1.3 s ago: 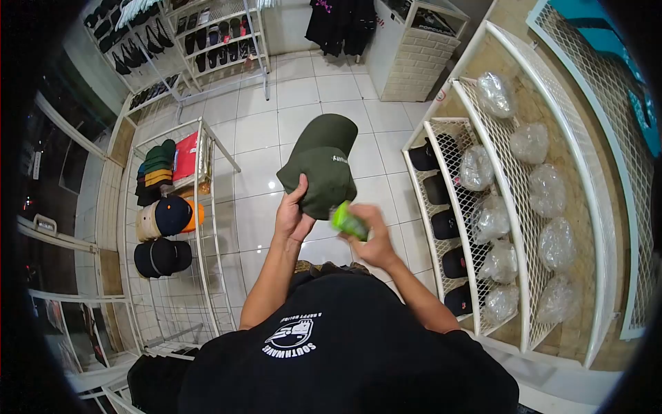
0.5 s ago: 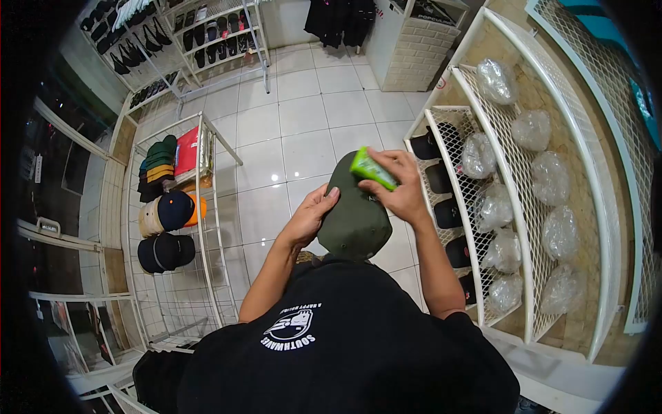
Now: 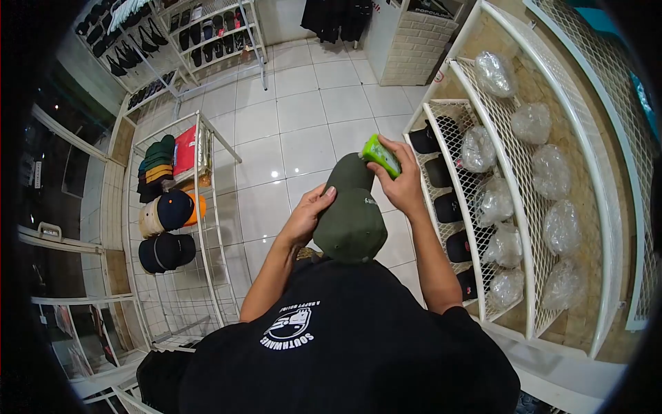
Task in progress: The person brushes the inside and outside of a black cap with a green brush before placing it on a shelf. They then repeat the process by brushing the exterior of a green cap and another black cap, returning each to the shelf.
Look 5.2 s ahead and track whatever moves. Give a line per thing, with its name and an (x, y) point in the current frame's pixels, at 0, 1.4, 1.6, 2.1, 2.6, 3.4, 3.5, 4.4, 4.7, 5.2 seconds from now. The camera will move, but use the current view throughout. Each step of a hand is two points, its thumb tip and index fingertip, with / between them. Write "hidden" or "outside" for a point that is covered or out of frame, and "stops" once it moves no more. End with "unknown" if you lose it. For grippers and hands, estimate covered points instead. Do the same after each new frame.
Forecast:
olive green cap: (350, 212) (348, 197) (347, 203) (342, 196) (347, 183) (348, 199) (343, 196) (289, 132) (268, 117) (244, 127)
bright green brush: (381, 157) (385, 166) (375, 158) (376, 178) (423, 168) (394, 151) (382, 148) (236, 125) (228, 117) (258, 96)
left hand: (335, 187)/(349, 183) (314, 176)/(333, 172) (317, 182)/(337, 180) (309, 179)/(328, 173) (336, 184)/(340, 171) (331, 205)/(333, 195) (327, 202)/(328, 192) (257, 158)/(262, 131) (240, 145)/(242, 119) (238, 137)/(236, 114)
right hand: (366, 170)/(375, 141) (375, 175)/(389, 141) (368, 170)/(377, 135) (366, 188)/(378, 152) (404, 165)/(419, 150) (377, 159)/(383, 137) (376, 152)/(392, 120) (232, 134)/(241, 101) (222, 128)/(232, 95) (248, 104)/(266, 76)

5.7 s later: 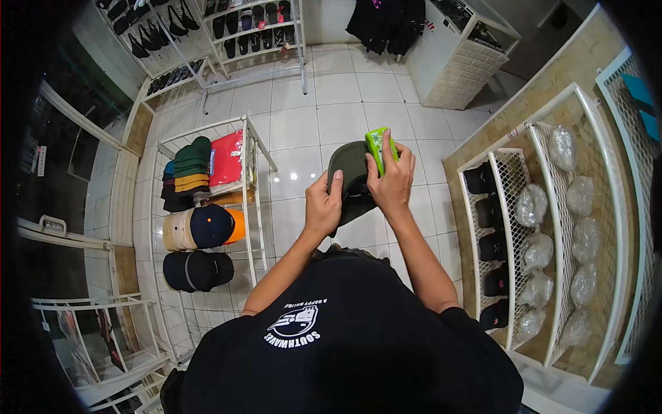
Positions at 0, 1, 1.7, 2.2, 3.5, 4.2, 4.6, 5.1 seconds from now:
olive green cap: (353, 181) (340, 187) (343, 193) (347, 182) (339, 201) (343, 200) (339, 177) (363, 217)
bright green brush: (381, 149) (363, 167) (356, 170) (345, 198) (356, 176) (353, 185) (393, 187) (380, 187)
left hand: (337, 169)/(344, 174) (326, 175)/(334, 179) (330, 184)/(332, 172) (314, 169)/(326, 171) (319, 178)/(328, 179) (319, 177)/(327, 178) (301, 179)/(309, 178) (347, 207)/(339, 181)
right hand: (368, 156)/(386, 127) (356, 177)/(369, 150) (353, 185)/(354, 155) (345, 214)/(336, 185) (346, 203)/(339, 173) (352, 200)/(349, 168) (389, 194)/(401, 166) (374, 199)/(375, 167)

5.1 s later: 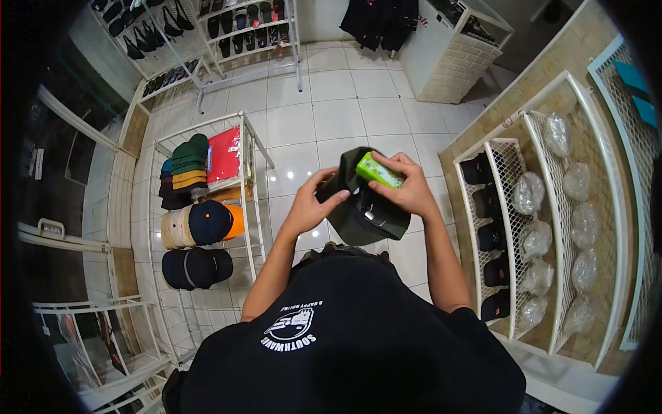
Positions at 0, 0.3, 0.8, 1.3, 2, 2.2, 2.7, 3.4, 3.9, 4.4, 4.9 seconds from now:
olive green cap: (362, 202) (348, 209) (350, 215) (357, 216) (359, 203) (359, 202) (357, 193) (353, 184) (353, 184) (351, 192) (347, 198)
bright green brush: (379, 172) (364, 163) (358, 164) (359, 167) (372, 161) (374, 164) (385, 164) (404, 144) (374, 183) (386, 180) (364, 155)
left hand: (346, 192)/(338, 167) (333, 179)/(323, 181) (339, 188)/(332, 180) (343, 185)/(337, 178) (339, 185)/(339, 171) (336, 184)/(339, 168) (332, 180)/(331, 156) (323, 174)/(323, 166) (328, 172)/(330, 152) (326, 173)/(327, 167) (326, 176)/(325, 171)
right hand: (373, 184)/(373, 151) (357, 168)/(368, 142) (348, 172)/(370, 139) (347, 173)/(370, 145) (360, 164)/(387, 141) (363, 166)/(394, 144) (372, 162)/(404, 146) (392, 151)/(415, 123) (376, 195)/(367, 176) (386, 190)/(380, 170) (353, 160)/(376, 140)

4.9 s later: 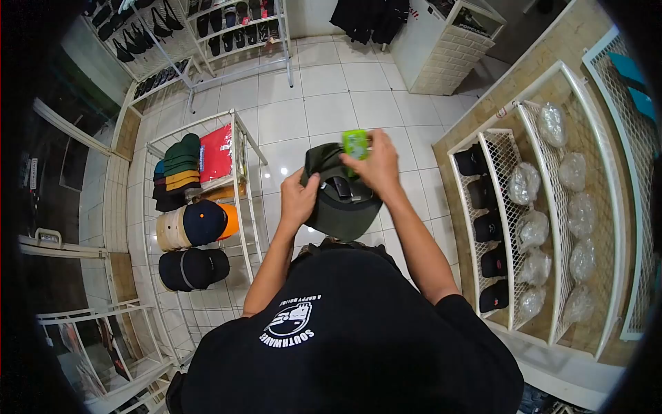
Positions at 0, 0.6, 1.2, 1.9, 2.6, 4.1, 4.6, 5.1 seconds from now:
olive green cap: (340, 193) (341, 189) (351, 191) (426, 195) (447, 212) (439, 196) (491, 218) (456, 233)
bright green brush: (356, 149) (366, 156) (397, 187) (463, 205) (482, 223) (494, 234) (498, 230) (484, 231)
left hand: (318, 171)/(317, 166) (317, 173)/(317, 166) (326, 176)/(323, 171) (411, 199)/(413, 203) (436, 219)/(432, 211) (421, 202)/(420, 210) (446, 204)/(413, 187) (460, 211)/(459, 210)
right hand: (345, 154)/(368, 133) (359, 157)/(383, 144) (401, 196)/(395, 171) (452, 213)/(468, 190) (471, 230)/(488, 210) (490, 235)/(496, 218) (488, 233)/(506, 213) (476, 236)/(492, 212)

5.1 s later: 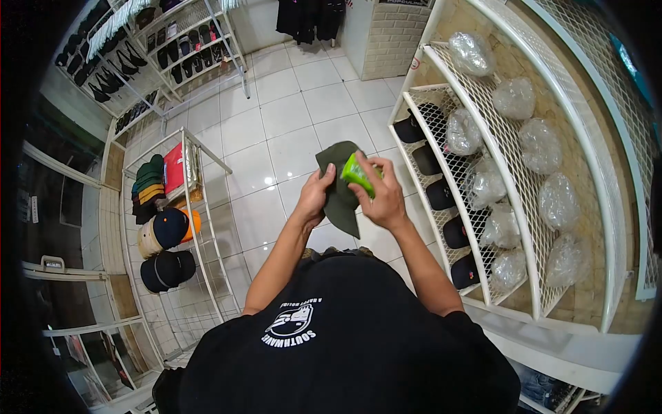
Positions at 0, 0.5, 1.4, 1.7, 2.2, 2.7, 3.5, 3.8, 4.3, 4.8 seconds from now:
olive green cap: (339, 186) (343, 196) (334, 158) (335, 158) (330, 170) (338, 187) (417, 201) (483, 204) (479, 202) (393, 201)
bright green brush: (359, 175) (395, 151) (351, 199) (350, 198) (391, 175) (369, 168) (472, 186) (606, 185) (615, 171) (615, 171)
left hand: (331, 161)/(341, 162) (328, 165)/(341, 166) (293, 141)/(320, 136) (295, 142)/(322, 137) (302, 145)/(325, 145) (322, 153)/(341, 155) (405, 158)/(421, 166) (485, 158)/(492, 170) (473, 151)/(485, 164) (389, 152)/(399, 169)
right hand: (353, 183)/(360, 151) (381, 152)/(389, 130) (348, 215)/(345, 187) (348, 214)/(347, 185) (379, 178)/(395, 151) (363, 172)/(373, 143) (465, 182)/(478, 169) (599, 188)/(617, 177) (598, 176)/(615, 170) (385, 244)/(387, 219)

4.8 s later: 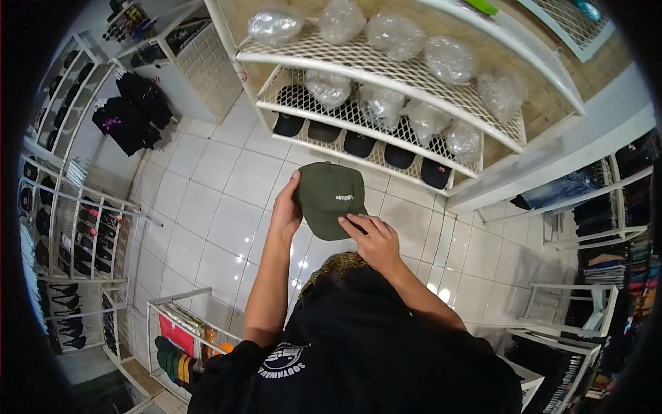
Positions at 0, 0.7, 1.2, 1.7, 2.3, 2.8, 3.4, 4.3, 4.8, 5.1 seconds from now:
olive green cap: (331, 199) (360, 211) (400, 181) (401, 144) (396, 141) (396, 146) hidden hidden hidden hidden
black cap: (260, 389) (260, 389) (260, 389) (260, 389) (260, 389) (260, 389) (260, 389) (256, 390) (225, 371) (232, 292)
left hand: (289, 167)/(310, 168) (344, 188)/(357, 184) (373, 165)/(372, 165) (397, 167)/(392, 161) (393, 168)/(389, 163) (369, 204)/(371, 205) (276, 325)/(281, 323) (257, 395)/(253, 406) (227, 385)/(225, 380) (242, 344)/(245, 328)
right hand: (360, 231)/(341, 216) (378, 250)/(368, 235) (411, 206)/(406, 198) (413, 155)/(408, 144) (406, 151)/(404, 140) (384, 193)/(386, 178) (287, 304)/(278, 299) (244, 382)/(241, 381) (225, 355)/(236, 349) (217, 281)/(221, 285)

